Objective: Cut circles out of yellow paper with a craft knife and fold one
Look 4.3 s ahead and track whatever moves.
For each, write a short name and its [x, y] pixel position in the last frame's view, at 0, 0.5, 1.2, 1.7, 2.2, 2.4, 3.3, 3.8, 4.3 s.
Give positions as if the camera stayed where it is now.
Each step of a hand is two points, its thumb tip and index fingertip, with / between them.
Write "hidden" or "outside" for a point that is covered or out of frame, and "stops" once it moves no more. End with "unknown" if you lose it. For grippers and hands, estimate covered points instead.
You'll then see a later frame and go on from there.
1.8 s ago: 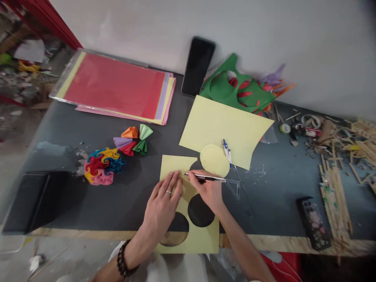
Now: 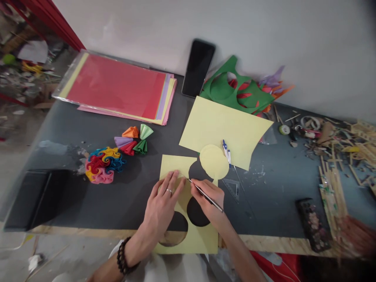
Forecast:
craft knife: [206, 196] [206, 201] [202, 212] [197, 220] [194, 229] [198, 227] [204, 218] [203, 209] [184, 197]
yellow paper sheet with round holes: [187, 205] [187, 205] [186, 204] [186, 204] [186, 204] [186, 205] [186, 209] [187, 208] [187, 214]
left hand: [166, 196]/[185, 179] [167, 195]/[187, 179] [171, 196]/[189, 181] [172, 197]/[187, 181] [173, 196]/[188, 181] [169, 196]/[189, 182] [168, 218]/[183, 197] stops
right hand: [194, 186]/[188, 182] [196, 190]/[189, 184] [195, 195]/[190, 194] [194, 199]/[190, 201] [191, 206]/[189, 215] [193, 203]/[190, 207] [197, 200]/[190, 193] [193, 191]/[191, 192] [180, 182]/[177, 185]

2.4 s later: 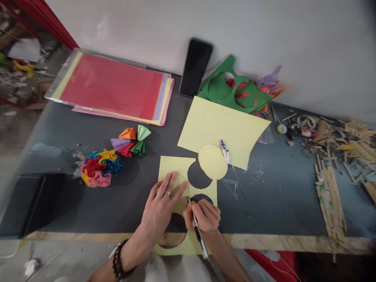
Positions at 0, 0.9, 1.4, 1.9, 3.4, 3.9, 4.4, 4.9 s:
craft knife: [197, 229] [204, 220] [202, 211] [183, 199] [227, 217] [220, 221] [202, 197] [202, 200]
yellow paper sheet with round holes: [185, 206] [185, 210] [186, 210] [187, 215] [181, 203] [181, 198] stops
left hand: [168, 198]/[188, 183] [167, 219]/[183, 198] [165, 217]/[182, 198] [166, 218]/[183, 198] [167, 219]/[178, 199] [170, 216]/[178, 198] stops
right hand: [193, 204]/[190, 208] [196, 201]/[190, 195] [192, 193]/[190, 194] [179, 183]/[176, 186] [216, 205]/[220, 209] [208, 201]/[206, 183] [185, 194]/[183, 194] [185, 195]/[181, 196]

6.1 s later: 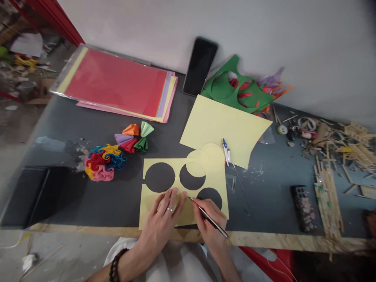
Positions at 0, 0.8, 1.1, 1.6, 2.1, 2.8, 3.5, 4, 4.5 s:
craft knife: [209, 218] [206, 234] [200, 242] [193, 250] [205, 225] [208, 225] [202, 223] [219, 215] hidden
yellow paper sheet with round holes: [182, 193] [182, 193] [182, 193] [182, 193] [182, 193] [182, 197] [179, 196] [172, 197] [171, 197]
left hand: [171, 211]/[186, 195] [171, 213]/[188, 196] [172, 213]/[190, 198] [173, 212]/[190, 199] [170, 219]/[186, 203] [174, 225]/[186, 209] [184, 219]/[187, 208] [180, 220]/[190, 204] [180, 212]/[192, 199]
right hand: [197, 206]/[190, 200] [197, 212]/[192, 209] [196, 216]/[190, 212] [191, 221]/[186, 225] [200, 210]/[198, 205] [194, 209]/[202, 213] [193, 206]/[188, 212] [207, 197]/[203, 182] unknown

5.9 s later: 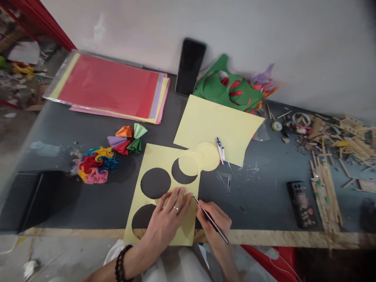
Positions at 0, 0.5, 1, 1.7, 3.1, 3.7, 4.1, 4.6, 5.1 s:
craft knife: [211, 221] [210, 230] [206, 242] hidden [221, 229] [230, 176] [206, 211] [297, 142] [272, 118]
yellow paper sheet with round holes: [165, 197] [165, 197] [164, 197] [165, 197] [164, 197] [167, 200] [170, 209] [234, 165] [239, 93]
yellow paper circle: hidden hidden hidden hidden [195, 207] [212, 158] [208, 157] stops
left hand: [179, 210]/[191, 196] [177, 212]/[194, 198] [178, 213]/[195, 198] [188, 213]/[195, 199] [180, 213]/[185, 194] [137, 204]/[143, 191] [137, 209]/[142, 209] [138, 207]/[146, 191] [198, 192]/[210, 174]
right hand: [200, 208]/[197, 207] [200, 216]/[196, 211] [199, 221]/[195, 222] unknown

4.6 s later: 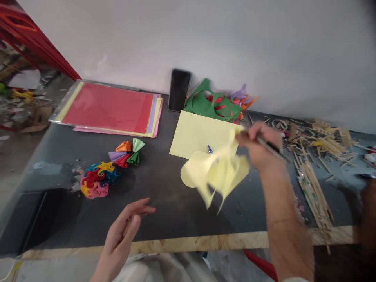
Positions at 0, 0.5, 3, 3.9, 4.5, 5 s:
craft knife: [267, 146] [252, 126] hidden hidden [185, 221] [179, 221]
yellow paper sheet with round holes: [222, 168] [222, 108] [205, 122] stops
plain yellow paper sheet: [203, 136] [203, 136] [168, 212] stops
left hand: [139, 216]/[146, 200] [195, 198]/[204, 179] [165, 223]/[174, 205] [165, 221]/[175, 204] [185, 226]/[186, 214] [178, 220]/[174, 219]
right hand: [237, 135]/[251, 141] [242, 121]/[249, 124] unknown

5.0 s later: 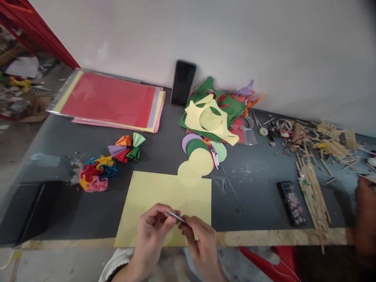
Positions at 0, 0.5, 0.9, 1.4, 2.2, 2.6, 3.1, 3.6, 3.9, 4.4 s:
craft knife: [178, 219] [219, 195] [220, 199] stops
plain yellow paper sheet: [167, 206] [167, 206] [167, 206] [167, 206] [167, 206] [169, 213] [171, 212] [177, 210] [180, 210] [182, 210]
blue and white drawing compass: [214, 156] [214, 156] [214, 156] [214, 156] [215, 158] [188, 179] [194, 184] [230, 190] [234, 191] [200, 189]
clear plastic set square: [220, 183] [220, 183] [221, 182] [201, 188] [153, 197] [154, 198] [156, 198] [162, 198] [165, 198] [166, 199]
yellow paper circle: [189, 172] [189, 172] [189, 172] [189, 172] [189, 172] [190, 169] [197, 167] hidden hidden hidden
left hand: [177, 218]/[173, 216] [170, 215]/[182, 201] [168, 213]/[179, 199] [173, 218]/[180, 200] [148, 201]/[154, 187] [157, 220]/[171, 206] [155, 221]/[173, 206] [164, 219]/[179, 204] [167, 220]/[182, 204] [165, 222]/[176, 207]
right hand: [182, 227]/[175, 219] [222, 207]/[224, 195] [221, 183]/[221, 175] [210, 189]/[210, 178] [218, 161]/[220, 162] [192, 179]/[187, 172] [196, 181]/[191, 177] [224, 191]/[222, 188] [229, 191]/[228, 188] [199, 194]/[199, 193]

